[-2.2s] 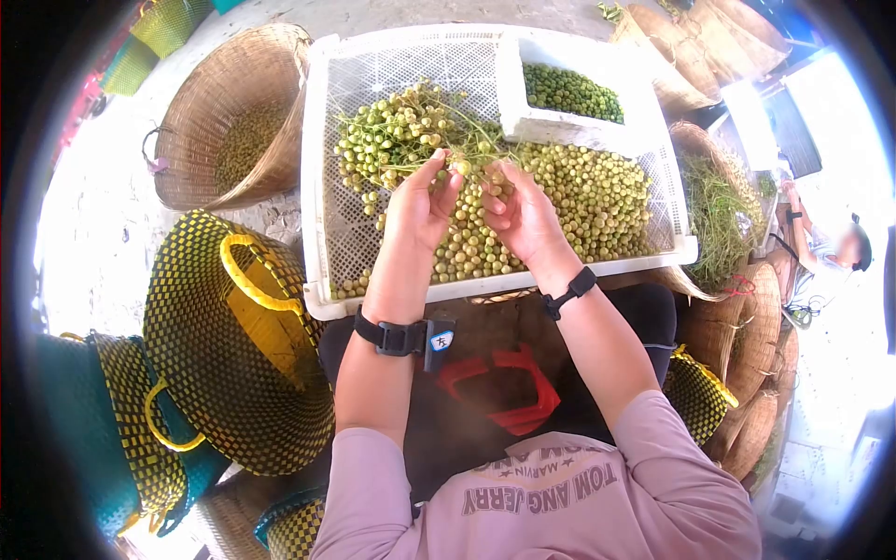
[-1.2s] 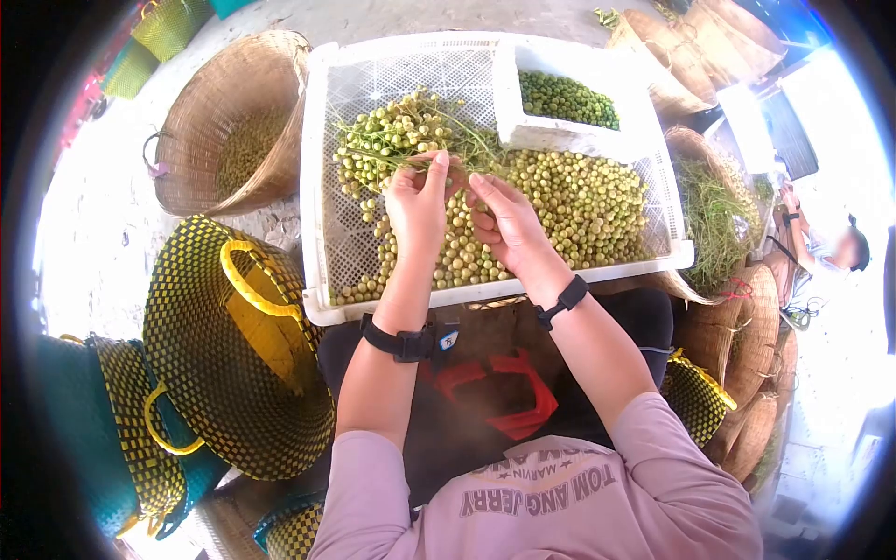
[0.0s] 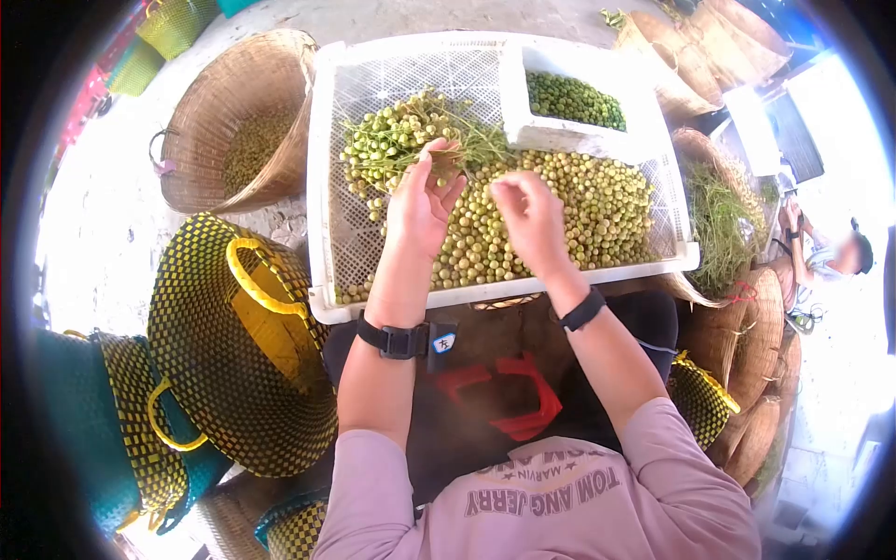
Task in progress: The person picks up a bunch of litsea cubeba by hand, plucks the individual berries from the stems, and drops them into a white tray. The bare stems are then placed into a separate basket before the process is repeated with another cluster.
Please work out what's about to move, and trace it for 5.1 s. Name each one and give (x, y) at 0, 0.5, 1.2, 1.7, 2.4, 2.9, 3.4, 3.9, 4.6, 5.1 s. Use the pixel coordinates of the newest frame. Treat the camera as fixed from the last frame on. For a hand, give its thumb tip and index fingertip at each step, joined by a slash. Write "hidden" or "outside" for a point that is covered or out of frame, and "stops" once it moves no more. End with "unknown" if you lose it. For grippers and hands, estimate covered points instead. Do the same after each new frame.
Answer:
litsea berry sprig: (451, 160) (446, 164) (446, 163) (456, 167) (206, 311) hidden hidden hidden hidden hidden
litsea berry sprig: hidden hidden hidden hidden hidden (447, 131) (497, 107) (498, 213) (462, 198) (453, 195)
left hand: (422, 159)/(440, 145) (444, 161)/(451, 153) (449, 158)/(451, 151) (439, 163)/(448, 157) (178, 314)/(180, 294) (260, 336)/(230, 316) (497, 116)/(502, 83) (494, 190)/(498, 192) (460, 170)/(462, 177) (447, 166)/(448, 177)
right hand: (493, 188)/(498, 185) (477, 189)/(469, 195) (473, 184)/(464, 196) (489, 171)/(479, 177) (592, 101)/(578, 104) (482, 132)/(474, 148) (585, 105)/(562, 129) (527, 195)/(510, 210) (490, 198)/(482, 206) (464, 216)/(464, 225)

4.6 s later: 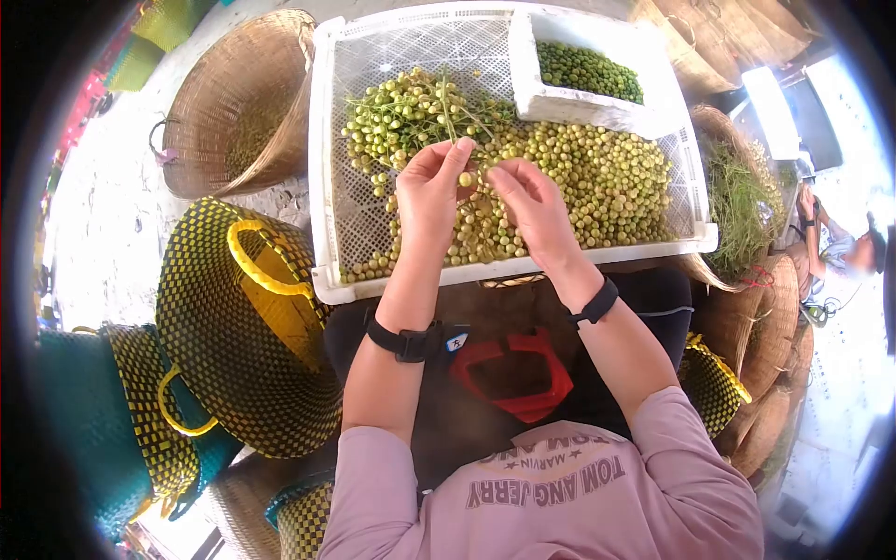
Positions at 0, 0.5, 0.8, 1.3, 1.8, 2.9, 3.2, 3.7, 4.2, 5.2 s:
litsea berry sprig: (466, 171) (457, 168) (446, 165) (474, 163) (446, 159) (502, 172) (466, 165) (429, 164) (398, 179) (388, 157)
left hand: (464, 141)/(466, 148) (449, 138)/(451, 149) (438, 138)/(442, 150) (476, 147)/(467, 147) (437, 134)/(443, 143) (510, 167)/(502, 164) (457, 146)/(462, 157) (412, 137)/(422, 148) (377, 150)/(373, 157) (380, 142)/(373, 158)
right hand: (497, 171)/(489, 180) (469, 190)/(470, 200) (491, 193)/(487, 196) (490, 163)/(476, 185) (526, 172)/(515, 183) (524, 167)/(512, 170) (542, 170)/(538, 163) (482, 238)/(489, 228) (470, 241)/(471, 230) (493, 207)/(481, 221)

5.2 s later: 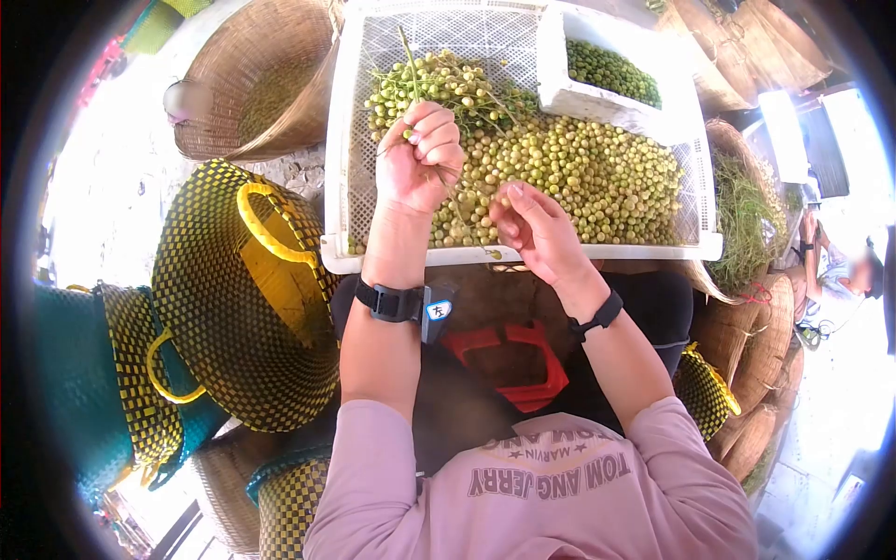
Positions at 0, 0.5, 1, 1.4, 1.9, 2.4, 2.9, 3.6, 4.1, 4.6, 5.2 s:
litsea berry sprig: (420, 126) (421, 125) (419, 124) (407, 126) (405, 126) (386, 126) (388, 130) (409, 129) (414, 124) (473, 118) (505, 131)
left hand: (414, 110)/(405, 125) (416, 110)/(406, 124) (414, 108)/(402, 124) (400, 109)/(392, 125) (400, 109)/(390, 125) (379, 109)/(371, 126) (381, 110)/(374, 127) (405, 117)/(401, 128) (422, 120)/(422, 127) (461, 122)/(480, 141) (510, 125)/(512, 157)
right hand: (518, 186)/(505, 199) (474, 204)/(464, 215) (482, 206)/(466, 215) (495, 212)/(483, 220) (475, 214)/(451, 223) (558, 169)/(548, 166) (507, 229)/(507, 231) (511, 171)/(498, 189) (551, 164)/(558, 188) (492, 151)/(487, 165) (532, 132)/(520, 135)

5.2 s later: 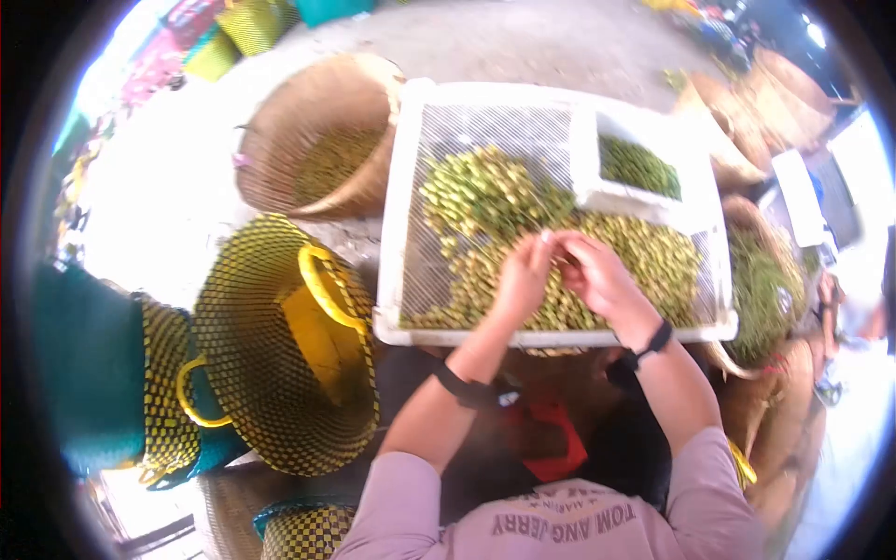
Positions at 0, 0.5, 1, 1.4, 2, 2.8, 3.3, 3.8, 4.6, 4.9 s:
litsea berry sprig: (546, 235) (443, 219) (437, 223) (435, 227) (478, 240) (476, 229) (321, 246) (273, 331) hidden hidden
litsea berry sprig: hidden hidden hidden hidden hidden hidden hidden hidden (577, 207) (557, 202)
left hand: (550, 232)/(550, 258) (440, 209)/(452, 230) (432, 207)/(441, 228) (430, 209)/(439, 228) (472, 209)/(475, 236) (472, 213)/(479, 237) (317, 226)/(329, 248) (276, 342)/(281, 351) (577, 197)/(576, 174) (537, 160)/(546, 162)
right hand: (567, 236)/(557, 239) (598, 220)/(599, 221) (565, 245)/(568, 246) (579, 248)/(582, 246) (546, 313)/(551, 309) (547, 302)/(539, 306) (657, 170)/(653, 167) (590, 179)/(591, 191) (628, 189)/(615, 209) (621, 221)/(602, 226)

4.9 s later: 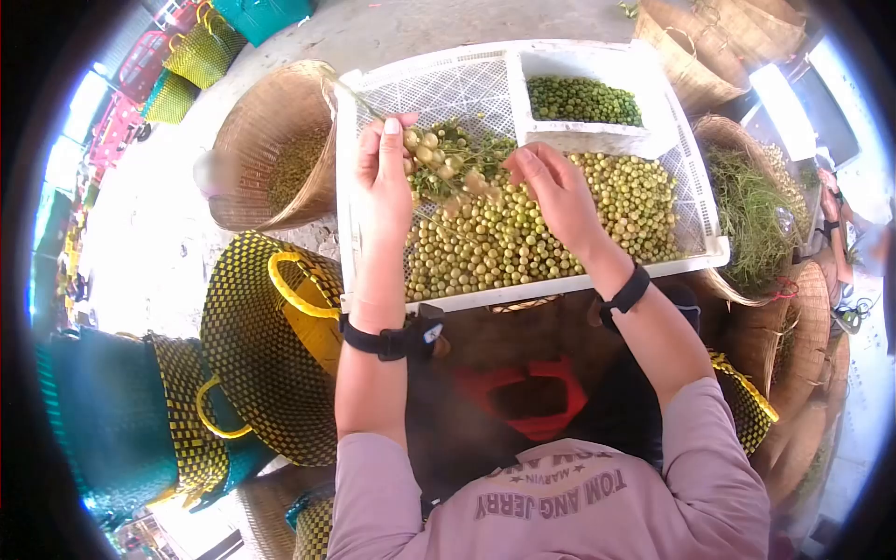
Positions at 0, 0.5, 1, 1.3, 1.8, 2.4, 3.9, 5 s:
litsea berry sprig: (437, 157) (459, 210) (453, 224) (454, 228) (468, 232) (469, 235) (447, 223) (437, 224)
left hand: (401, 124)/(416, 122) (428, 177)/(445, 177) (414, 179)/(431, 177) (422, 180)/(436, 178) (434, 178)/(448, 178) (442, 182)/(460, 181) (411, 178)/(426, 173) (399, 185)/(414, 176)
right hand: (518, 157)/(509, 167) (488, 199)/(486, 204) (485, 202)/(475, 217) (490, 205)/(485, 215) (508, 213)/(494, 218) (506, 207)/(495, 215) (464, 252)/(473, 235) (470, 243)/(472, 239)

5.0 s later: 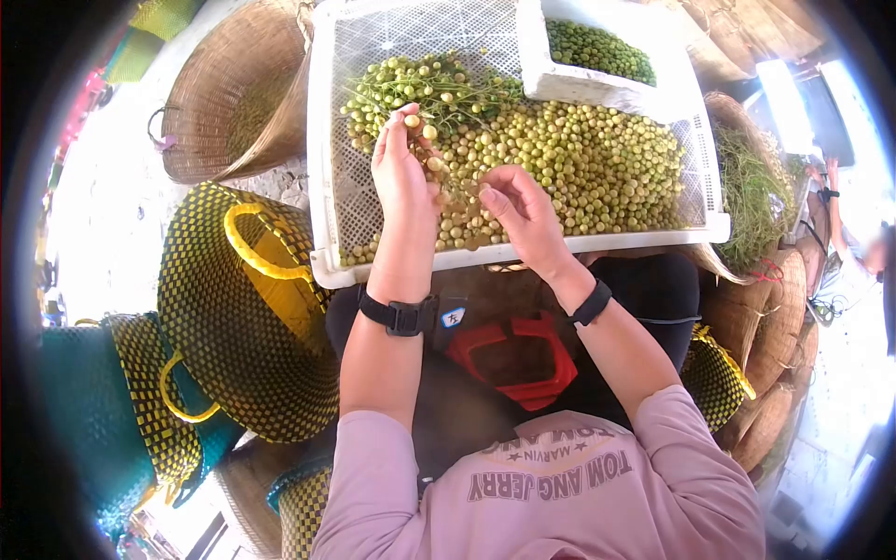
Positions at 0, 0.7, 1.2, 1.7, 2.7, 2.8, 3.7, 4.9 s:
litsea berry sprig: (440, 168) (444, 170) (448, 170) (430, 166) (407, 163) (398, 161) (427, 161) (409, 141)
left hand: (394, 117)/(415, 108) (397, 113)/(416, 108) (400, 117)/(418, 109) (383, 113)/(400, 103) (354, 125)/(367, 112) (348, 124)/(358, 111) (381, 110)/(397, 93) (372, 112)/(383, 101)
right hand: (483, 194)/(484, 189) (488, 179)/(467, 190) (495, 184)/(489, 181) (516, 169)/(477, 184) (458, 224)/(461, 214) (470, 234)/(468, 228) (481, 184)/(462, 207) (474, 199)/(472, 208)

